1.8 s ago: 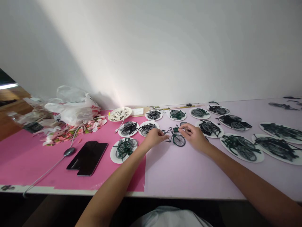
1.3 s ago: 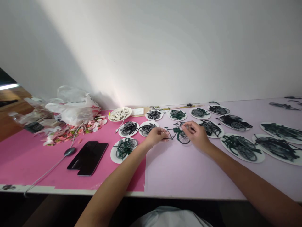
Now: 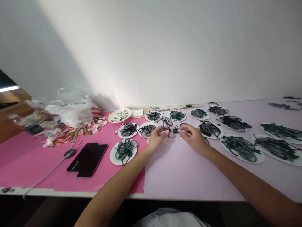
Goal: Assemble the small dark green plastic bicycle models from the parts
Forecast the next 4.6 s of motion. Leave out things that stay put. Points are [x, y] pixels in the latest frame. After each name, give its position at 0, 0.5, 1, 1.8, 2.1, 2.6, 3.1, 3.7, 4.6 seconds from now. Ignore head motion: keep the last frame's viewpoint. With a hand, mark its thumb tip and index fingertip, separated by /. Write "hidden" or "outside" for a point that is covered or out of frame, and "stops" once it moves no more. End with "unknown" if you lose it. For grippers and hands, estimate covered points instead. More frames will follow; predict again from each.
right hand: [178, 131]/[180, 132] [177, 132]/[177, 133] [176, 133]/[177, 134] [176, 134]/[176, 135] [176, 134]/[175, 135] [175, 135]/[174, 135] stops

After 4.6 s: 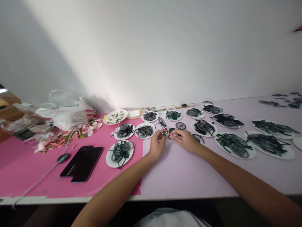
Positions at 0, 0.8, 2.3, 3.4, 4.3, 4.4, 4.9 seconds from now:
left hand: [168, 134]/[168, 132] [169, 135]/[168, 132] [169, 137]/[171, 134] [166, 138]/[170, 133] [168, 136]/[170, 140] [168, 136]/[170, 140] [168, 135]/[168, 142]
right hand: [170, 136]/[170, 137] [175, 132]/[176, 135] [174, 134]/[173, 136] [174, 137]/[175, 136] [173, 133]/[176, 137] stops

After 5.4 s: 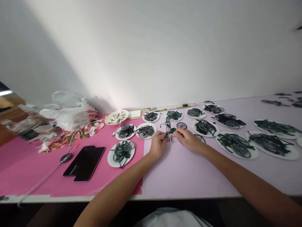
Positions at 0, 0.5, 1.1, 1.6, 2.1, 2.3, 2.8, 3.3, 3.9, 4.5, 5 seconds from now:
left hand: [169, 136]/[169, 142] [168, 136]/[169, 142] [167, 136]/[169, 142] [167, 136]/[170, 140] [169, 136]/[171, 139] [170, 135]/[171, 135] [169, 133]/[169, 131] stops
right hand: [174, 133]/[179, 139] [174, 134]/[178, 138] [174, 134]/[177, 136] [174, 133]/[178, 137] [174, 132]/[180, 138] [175, 132]/[180, 138] [177, 128]/[182, 134] [176, 129]/[182, 135] [177, 128]/[181, 134] [176, 130]/[180, 134] [175, 131]/[178, 132]

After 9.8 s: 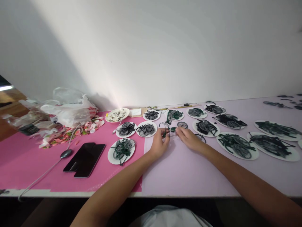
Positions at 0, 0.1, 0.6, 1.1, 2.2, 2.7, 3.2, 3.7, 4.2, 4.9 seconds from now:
small thin screwdriver: [182, 132] [182, 132] [180, 131] [178, 133] [187, 126] [181, 131] [181, 133] [181, 132] [179, 133] [177, 134]
right hand: [176, 130]/[178, 135] [176, 130]/[179, 136] [175, 133]/[178, 132] [174, 134]/[176, 133] [181, 124]/[183, 127] [175, 131]/[179, 135] [175, 131]/[181, 136] [174, 131]/[181, 137] [175, 131]/[179, 137] [175, 135]/[176, 135]

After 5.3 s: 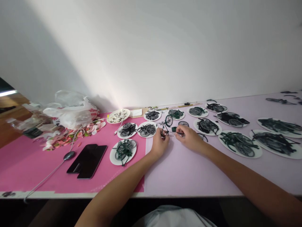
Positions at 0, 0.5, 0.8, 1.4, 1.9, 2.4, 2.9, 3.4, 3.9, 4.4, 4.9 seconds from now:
partly assembled dark green bicycle model: [166, 126] [166, 126] [168, 128] [169, 130] stops
small thin screwdriver: [180, 134] [185, 127] [184, 128] [184, 128] [183, 131] [183, 132] [183, 133] [183, 133] [184, 133] [187, 131] [187, 131]
left hand: [168, 135]/[164, 135] [170, 135]/[163, 134] [173, 134]/[163, 133] [175, 137]/[166, 134] stops
right hand: [176, 134]/[178, 134] [180, 128]/[182, 128] [178, 127]/[178, 129] [178, 128]/[176, 127] [176, 131]/[175, 131] [175, 132]/[175, 132] [178, 131]/[171, 128] [177, 132]/[171, 127] [179, 130]/[171, 129] [186, 125]/[183, 126] [199, 130]/[197, 129]

